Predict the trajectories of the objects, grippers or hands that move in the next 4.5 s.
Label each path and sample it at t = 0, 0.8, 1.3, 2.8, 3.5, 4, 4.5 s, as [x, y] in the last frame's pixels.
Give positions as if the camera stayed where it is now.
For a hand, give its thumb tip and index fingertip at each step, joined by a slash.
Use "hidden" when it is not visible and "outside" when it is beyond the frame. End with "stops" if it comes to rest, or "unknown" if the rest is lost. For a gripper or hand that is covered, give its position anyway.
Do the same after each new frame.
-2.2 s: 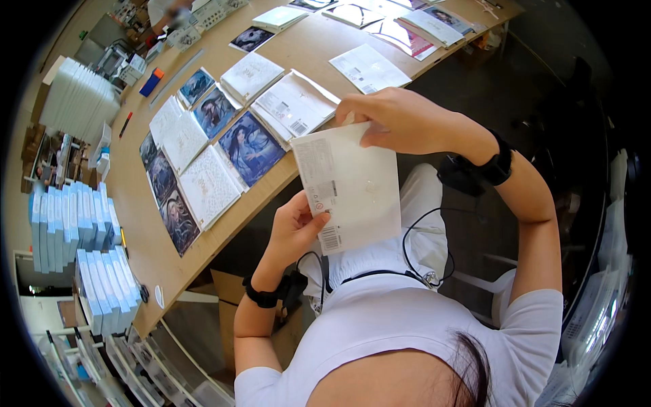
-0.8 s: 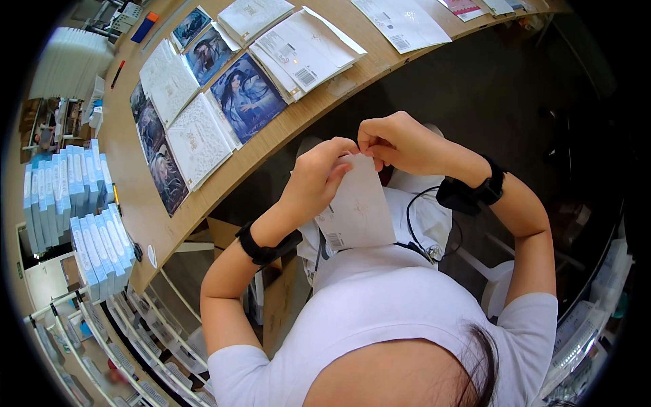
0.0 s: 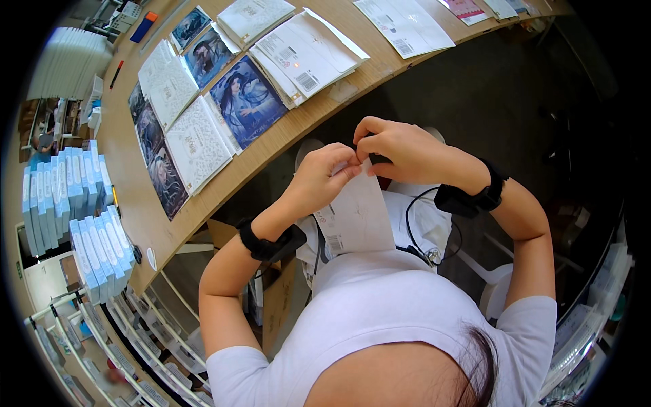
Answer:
white card packet with barcode: [354, 209] [350, 211] [350, 212] [343, 210] [344, 210] [341, 210] [335, 207]
left hand: [357, 171]/[355, 167] [359, 173]/[360, 171] [363, 172]/[363, 169] [353, 187]/[352, 176] [352, 187]/[353, 177] [348, 187]/[346, 175] [337, 187]/[336, 176]
right hand: [373, 171]/[373, 163] [374, 180]/[372, 166] [381, 188]/[369, 175] [388, 204]/[375, 197] [379, 208]/[374, 202] [375, 203]/[372, 202] [370, 211]/[362, 205]

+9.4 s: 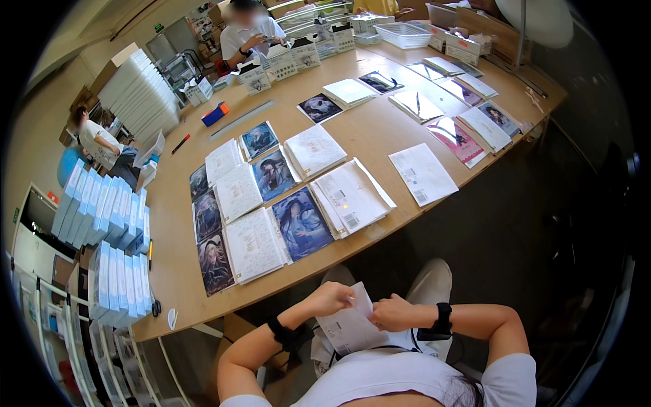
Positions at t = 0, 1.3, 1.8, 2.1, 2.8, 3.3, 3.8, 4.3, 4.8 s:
left hand: [347, 308]/[352, 301] [342, 306]/[347, 304] [338, 306]/[344, 306] [336, 306]/[344, 306] [333, 307]/[344, 307] [337, 307]/[345, 307] [333, 308]/[342, 308] stops

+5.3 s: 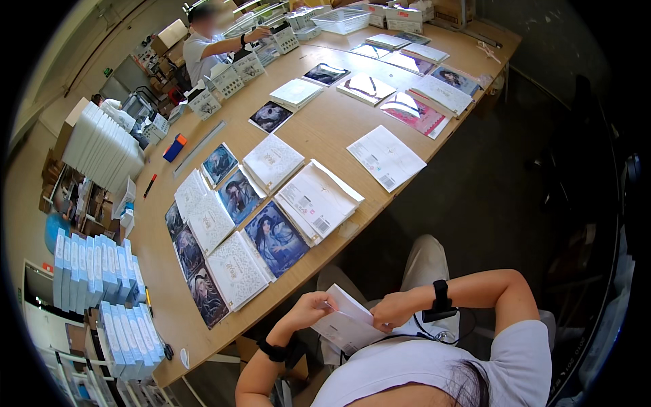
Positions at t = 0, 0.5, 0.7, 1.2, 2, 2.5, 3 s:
white card packet with barcode: [347, 321] [346, 309] [350, 304] [350, 319] [341, 326] [342, 323] [336, 328]
left hand: [329, 311]/[335, 310] [328, 298]/[327, 298] [336, 292]/[316, 266] [342, 310]/[338, 276] [343, 314]/[330, 276] [328, 321]/[330, 274] [315, 332]/[332, 285]
right hand: [391, 328]/[390, 328] [362, 300]/[360, 289] [371, 296]/[365, 283] [363, 313]/[360, 304] [353, 321]/[348, 311] [364, 315]/[335, 295] [368, 322]/[334, 305]

